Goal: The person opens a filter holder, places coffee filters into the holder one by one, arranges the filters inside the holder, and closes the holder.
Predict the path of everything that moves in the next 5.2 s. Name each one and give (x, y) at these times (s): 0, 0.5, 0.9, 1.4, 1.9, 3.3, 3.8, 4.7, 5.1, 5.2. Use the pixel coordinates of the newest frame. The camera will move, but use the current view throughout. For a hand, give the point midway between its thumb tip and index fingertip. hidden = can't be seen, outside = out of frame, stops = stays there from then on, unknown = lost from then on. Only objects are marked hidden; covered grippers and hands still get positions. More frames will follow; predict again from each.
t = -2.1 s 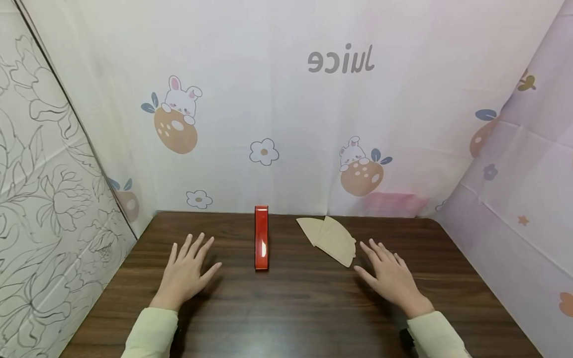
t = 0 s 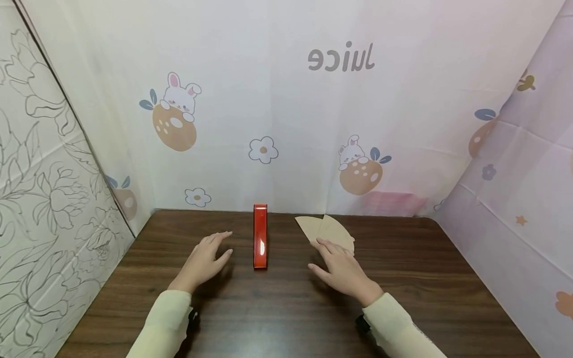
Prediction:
left hand: (239, 243) (243, 239) (246, 236) (249, 233) (253, 228) (263, 222) stops
right hand: (320, 256) (303, 257) (292, 256) (283, 254) (277, 250) (267, 249) stops

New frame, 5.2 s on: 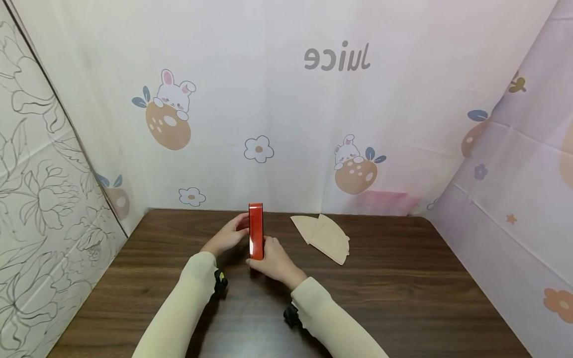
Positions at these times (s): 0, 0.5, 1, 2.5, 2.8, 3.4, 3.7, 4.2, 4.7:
orange filter holder with translucent lid: (256, 233) (258, 235) (258, 239) (264, 248) (266, 252) (270, 257) (271, 259) (272, 263) (275, 265)
left hand: (260, 223) (261, 223) (261, 228) (261, 240) (261, 244) (266, 250) (267, 254) (268, 258) (268, 264)
right hand: (261, 251) (262, 254) (262, 261) (276, 267) (280, 271) (289, 275) (292, 278) (291, 277) (295, 276)

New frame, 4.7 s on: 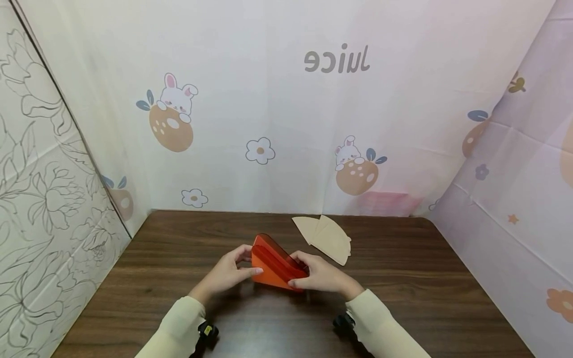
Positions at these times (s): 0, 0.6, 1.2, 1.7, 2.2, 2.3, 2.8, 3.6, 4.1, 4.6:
orange filter holder with translucent lid: (276, 266) (280, 271) (283, 275) stops
left hand: (269, 264) (273, 272) (276, 276) (277, 280) stops
right hand: (296, 276) (302, 279) (305, 283) (306, 286) (306, 288) (306, 289) (306, 288) (303, 284) (297, 277) (286, 269)

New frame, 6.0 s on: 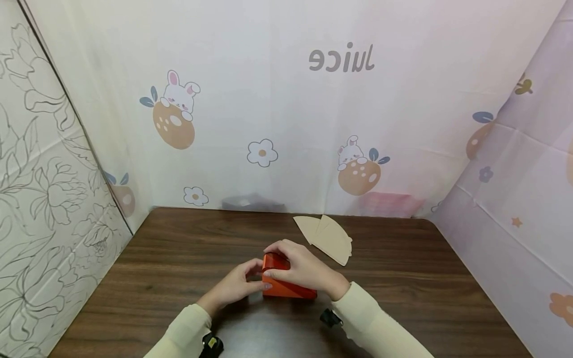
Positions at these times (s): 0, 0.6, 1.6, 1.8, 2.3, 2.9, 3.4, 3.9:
right hand: (273, 265) (276, 264) (296, 260) (302, 260) (321, 259) (339, 262) (351, 265) (357, 271)

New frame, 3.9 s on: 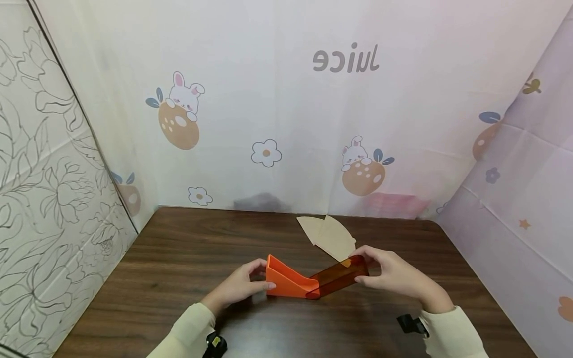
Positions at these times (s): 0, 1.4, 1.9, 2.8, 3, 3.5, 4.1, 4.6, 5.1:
right hand: (361, 272) (361, 260) (361, 245) (356, 240) stops

